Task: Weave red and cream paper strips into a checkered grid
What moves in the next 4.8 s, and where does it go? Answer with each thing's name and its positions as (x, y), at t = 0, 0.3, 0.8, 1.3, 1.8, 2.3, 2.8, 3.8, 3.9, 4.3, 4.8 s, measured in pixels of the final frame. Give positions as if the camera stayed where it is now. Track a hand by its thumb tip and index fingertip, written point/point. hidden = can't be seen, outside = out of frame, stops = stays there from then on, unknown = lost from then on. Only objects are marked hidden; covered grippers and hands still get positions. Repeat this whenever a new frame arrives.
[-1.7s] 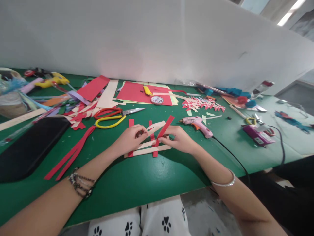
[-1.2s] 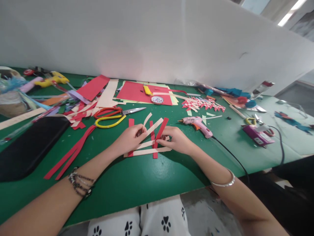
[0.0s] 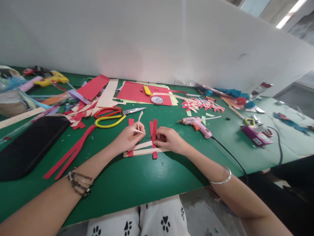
left hand: (146, 135)/(142, 134) (146, 134)/(143, 134) (149, 133)/(146, 134) (147, 134)/(149, 134) (148, 133)/(148, 134) (149, 135)/(147, 133) (148, 135)/(142, 138) (150, 142)/(143, 142) stops
right hand: (154, 143)/(159, 142) (155, 141)/(159, 142) (156, 140)/(156, 138) (155, 141)/(158, 138) (157, 136)/(159, 136) (158, 136)/(152, 134) (160, 144)/(156, 140) (158, 133)/(154, 129) (161, 129)/(155, 127) (159, 129)/(155, 127) (148, 136)/(144, 126)

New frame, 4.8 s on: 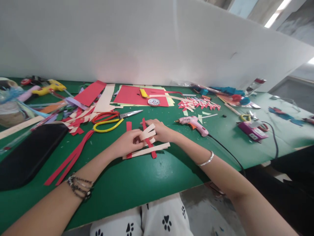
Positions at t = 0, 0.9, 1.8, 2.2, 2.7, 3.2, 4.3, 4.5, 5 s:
right hand: (146, 138)/(142, 128) (154, 135)/(150, 126) (157, 136)/(152, 132) (157, 136)/(153, 133) (153, 138)/(149, 130) (149, 143)/(144, 137) (160, 139)/(160, 140) (163, 137)/(163, 138) (165, 137)/(162, 135)

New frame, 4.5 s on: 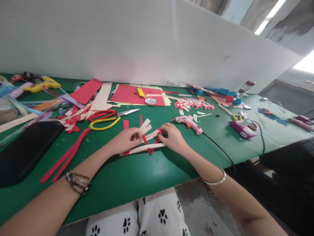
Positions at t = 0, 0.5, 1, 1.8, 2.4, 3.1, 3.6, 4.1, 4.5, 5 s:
red paper strip: (147, 141) (146, 139) (147, 139) (152, 135) (154, 133) (150, 137) (153, 133) (153, 133) (153, 132) (148, 134)
right hand: (159, 135)/(160, 136) (161, 135)/(159, 133) (162, 133)/(163, 134) (155, 132)/(156, 132) (155, 130)/(155, 127) (150, 128)/(149, 126) (154, 121)/(148, 115) unknown

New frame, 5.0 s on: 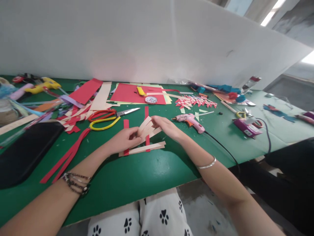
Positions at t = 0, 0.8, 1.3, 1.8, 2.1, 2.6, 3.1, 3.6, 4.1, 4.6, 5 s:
right hand: (152, 116)/(148, 125) (149, 136)/(144, 134) (147, 134)/(142, 131) (150, 134)/(149, 134) (152, 136)/(149, 136) (149, 133)/(147, 136) (146, 134)/(143, 130) unknown

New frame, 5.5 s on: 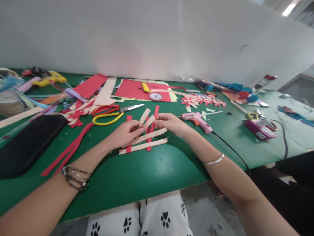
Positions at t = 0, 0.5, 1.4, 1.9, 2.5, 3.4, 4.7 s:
left hand: (147, 129)/(142, 134) (146, 132)/(143, 132) (146, 129)/(143, 130) (145, 132)/(142, 134) (148, 129)/(150, 132) (144, 130)/(148, 128) (146, 136)/(147, 129)
right hand: (153, 123)/(154, 124) (156, 125)/(155, 124) (157, 125)/(159, 123) (157, 124)/(159, 122) (150, 125)/(148, 114) (158, 125)/(151, 127) (156, 140)/(151, 135)

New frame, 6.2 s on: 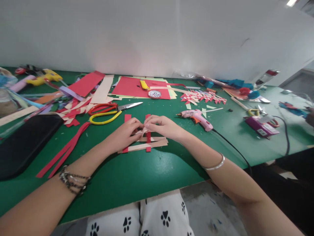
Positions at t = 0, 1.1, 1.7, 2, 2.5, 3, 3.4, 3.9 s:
right hand: (144, 126)/(145, 134) (150, 121)/(148, 124) (158, 142)/(161, 141) (154, 134)/(157, 138) (156, 152)/(153, 139) (151, 149)/(149, 139) (151, 141)/(149, 143) (153, 136)/(150, 142)

